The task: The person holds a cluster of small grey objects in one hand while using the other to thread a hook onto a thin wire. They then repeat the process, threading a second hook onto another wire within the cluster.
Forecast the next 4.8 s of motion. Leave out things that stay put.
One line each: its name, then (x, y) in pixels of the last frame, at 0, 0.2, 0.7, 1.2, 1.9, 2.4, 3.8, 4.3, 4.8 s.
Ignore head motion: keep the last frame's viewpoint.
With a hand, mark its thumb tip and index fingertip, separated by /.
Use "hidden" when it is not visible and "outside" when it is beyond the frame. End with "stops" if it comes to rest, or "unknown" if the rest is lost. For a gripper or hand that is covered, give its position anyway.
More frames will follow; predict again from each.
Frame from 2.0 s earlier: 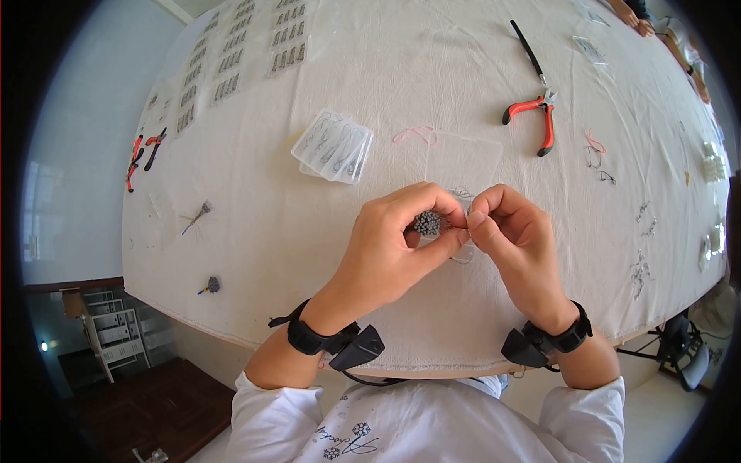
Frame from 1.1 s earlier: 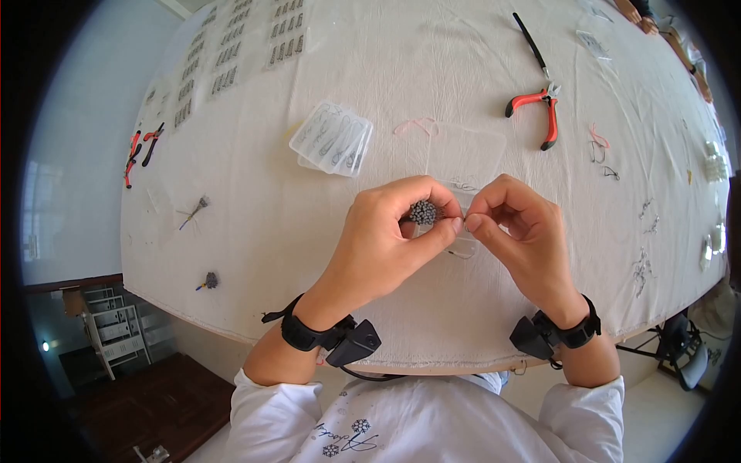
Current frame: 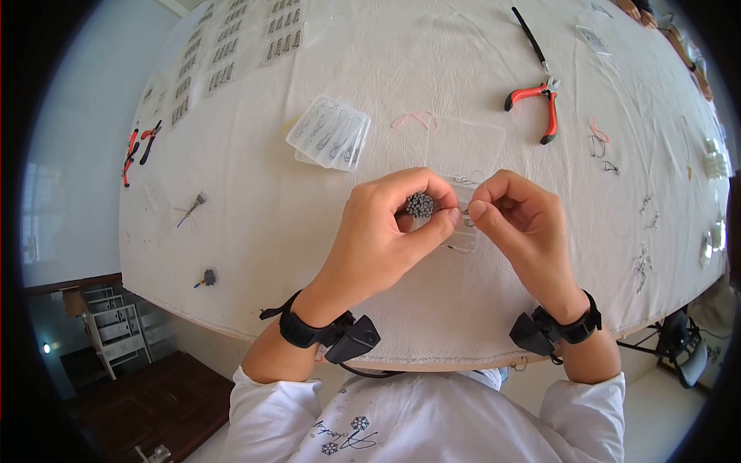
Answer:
small metal fishing hook: (465, 211) (474, 206) (474, 207) (463, 212) (462, 217) (465, 219) (463, 229) (462, 233) (468, 225)
left hand: (449, 213)/(443, 213) (449, 214)/(442, 214) (447, 214)/(440, 214) (448, 212)/(439, 213) (448, 219)/(440, 217) (445, 223)/(441, 217) (448, 235)/(440, 232) stops
right hand: (475, 207)/(477, 207) (482, 199)/(481, 198) (490, 201)/(487, 200) (471, 214)/(474, 209) (470, 219)/(473, 213) (471, 217)/(477, 209) (473, 226)/(472, 224) (472, 228)/(472, 225) (478, 216)/(477, 213)

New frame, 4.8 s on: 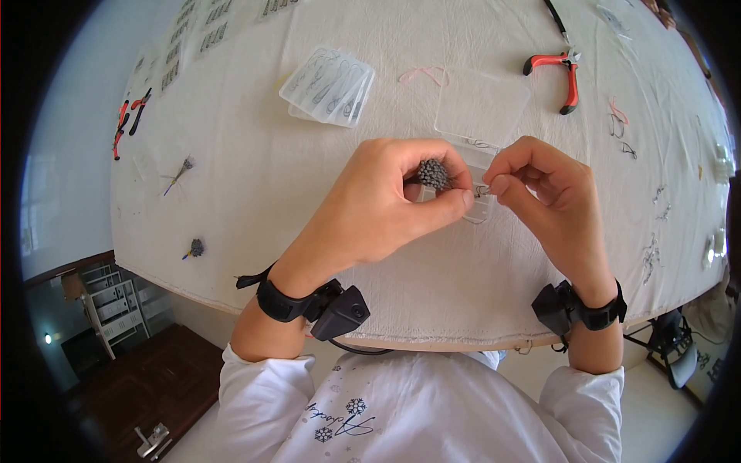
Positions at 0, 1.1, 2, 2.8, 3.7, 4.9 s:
bundle of grey beads on thin wires: (433, 174) (402, 139) (430, 159) (430, 161) (434, 164) (437, 169)
small metal fishing hook: (484, 192) (486, 177) (486, 173) (485, 171) (492, 176) (496, 178)
left hand: (460, 201)/(450, 197) (453, 155)/(443, 155) (471, 175)/(463, 177) (474, 178)/(464, 177) (478, 184)/(469, 182) (474, 183)/(469, 180)
right hand: (496, 182)/(495, 179) (493, 175)/(492, 159) (495, 173)/(492, 166) (493, 172)/(491, 163) (504, 170)/(495, 167) (515, 163)/(501, 164)

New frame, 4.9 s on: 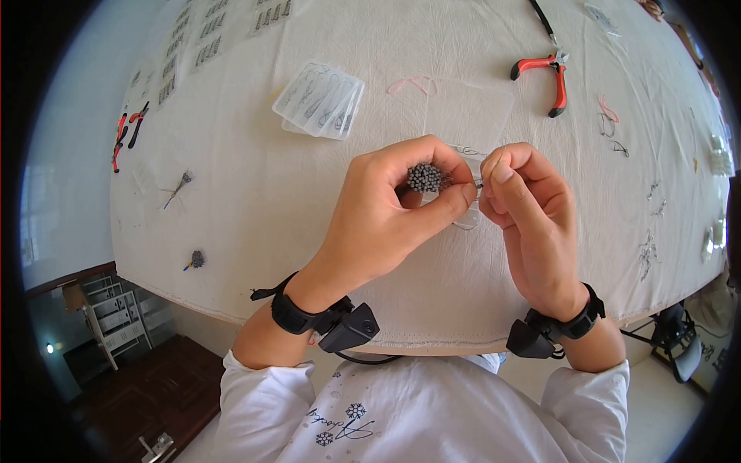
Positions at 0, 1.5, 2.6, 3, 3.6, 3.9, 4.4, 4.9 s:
bundle of grey beads on thin wires: (424, 178) (404, 166) (436, 166) (450, 178) (430, 143) (448, 159) (434, 151) (437, 155)
small metal fishing hook: (480, 185) (456, 198) (476, 178) (474, 177) (468, 182) (475, 178) stops
left hand: (461, 190)/(456, 188) (456, 175)/(453, 180) (435, 193)/(466, 126) (443, 201)/(482, 136) (450, 162)/(464, 134) (460, 172)/(457, 142) (449, 163)/(440, 133) (454, 170)/(444, 137)
right hand: (499, 169)/(486, 170) (461, 201)/(457, 203) (486, 177)/(482, 176) (484, 175)/(482, 172) (480, 183)/(479, 184) (487, 176)/(485, 176) stops

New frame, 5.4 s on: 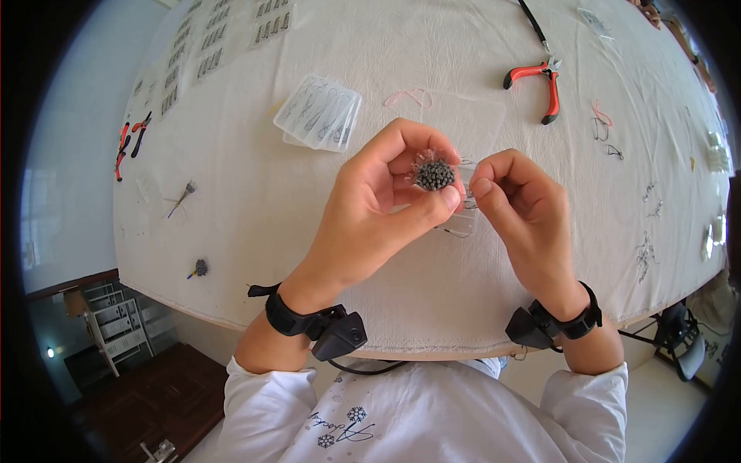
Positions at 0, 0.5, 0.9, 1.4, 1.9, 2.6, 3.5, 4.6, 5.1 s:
bundle of grey beads on thin wires: (434, 175) (432, 164) (433, 172) (442, 181) (446, 182) (436, 167) (412, 153) (424, 159) (425, 150)
left hand: (453, 188)/(449, 154) (450, 188)/(452, 130) (445, 188)/(440, 115) (453, 204)/(448, 126) (455, 204)/(450, 127) (448, 189)/(448, 129) (437, 173)/(435, 123) (439, 178)/(435, 124) (441, 171)/(431, 120)
right hand: (478, 182)/(476, 184) (481, 182)/(479, 184) (477, 189)/(477, 188) (474, 188)/(474, 184) (476, 190)/(475, 190) (477, 191)/(477, 191) (470, 199)/(474, 199) stops

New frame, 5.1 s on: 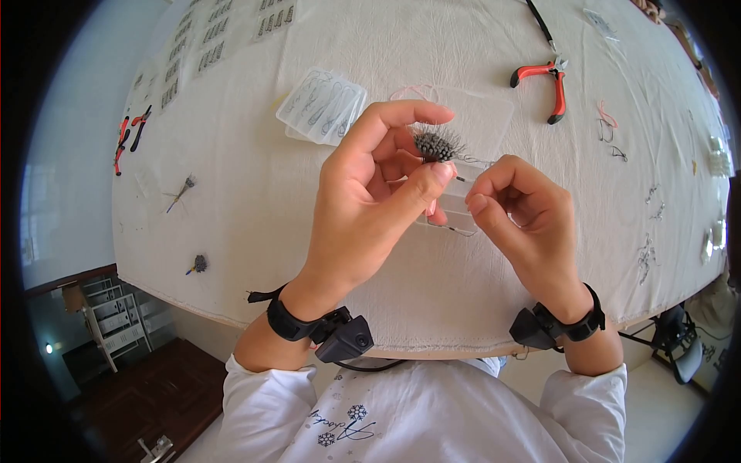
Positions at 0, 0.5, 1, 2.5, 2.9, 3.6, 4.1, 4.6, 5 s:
bundle of grey beads on thin wires: (434, 147) (431, 146) (443, 154) (455, 165) (441, 181) (435, 174) (435, 177) (429, 172) (425, 169)
small metal fishing hook: (467, 182) (483, 188) (477, 185) (481, 182) (475, 188) (475, 191) (476, 193) (476, 196) (468, 203)
left hand: (450, 169)/(440, 116) (447, 166)/(438, 100) (451, 173)/(444, 105) (465, 185)/(463, 135) (469, 194)/(457, 178) (472, 190)/(464, 186) (470, 189)/(461, 188) (464, 182)/(454, 182) (458, 180)/(447, 173)
right hand: (475, 202)/(476, 200) (491, 184)/(490, 181) (488, 183)/(487, 179) (491, 184)/(492, 182) (486, 189)/(485, 185) (484, 188)/(485, 186) (486, 190)/(485, 187) (486, 191)/(488, 190) (479, 205)/(482, 203)

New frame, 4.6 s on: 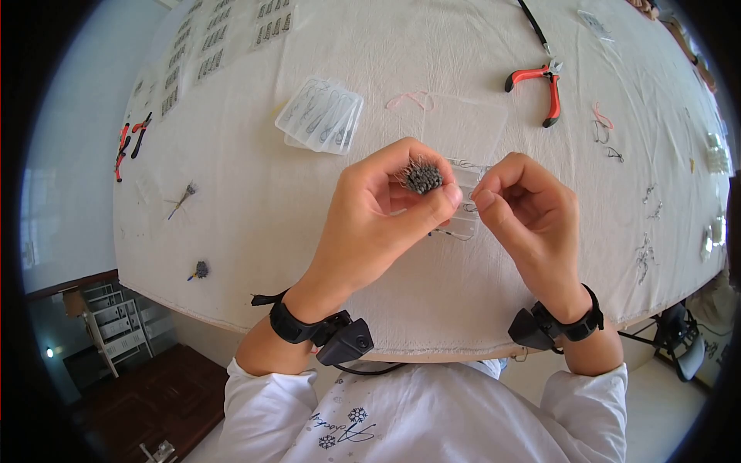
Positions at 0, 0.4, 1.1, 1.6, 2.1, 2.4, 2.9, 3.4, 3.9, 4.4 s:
bundle of grey beads on thin wires: (423, 178) (419, 175) (431, 188) (435, 191) (435, 194) (438, 196) (444, 196) (447, 198) (443, 189) (448, 196)
small metal fishing hook: (470, 201) (463, 208) (461, 217) (464, 215) (461, 216) (460, 216) (464, 210) (468, 203) stops
left hand: (457, 188)/(448, 188) (451, 186)/(440, 179) (449, 197)/(441, 185) (449, 201)/(440, 190) (446, 202)/(425, 196) (446, 204)/(426, 199) (449, 208)/(447, 195) (453, 209)/(450, 198) (450, 202)/(444, 193) (439, 202)/(441, 189)
right hand: (480, 196)/(481, 194) (473, 210)/(476, 208) (472, 220)/(478, 219) (472, 220)/(483, 215) (472, 222)/(484, 218) (472, 222)/(484, 218) (473, 217)/(482, 214) (471, 209)/(473, 210) (467, 205)/(467, 208) (465, 207)/(464, 213)

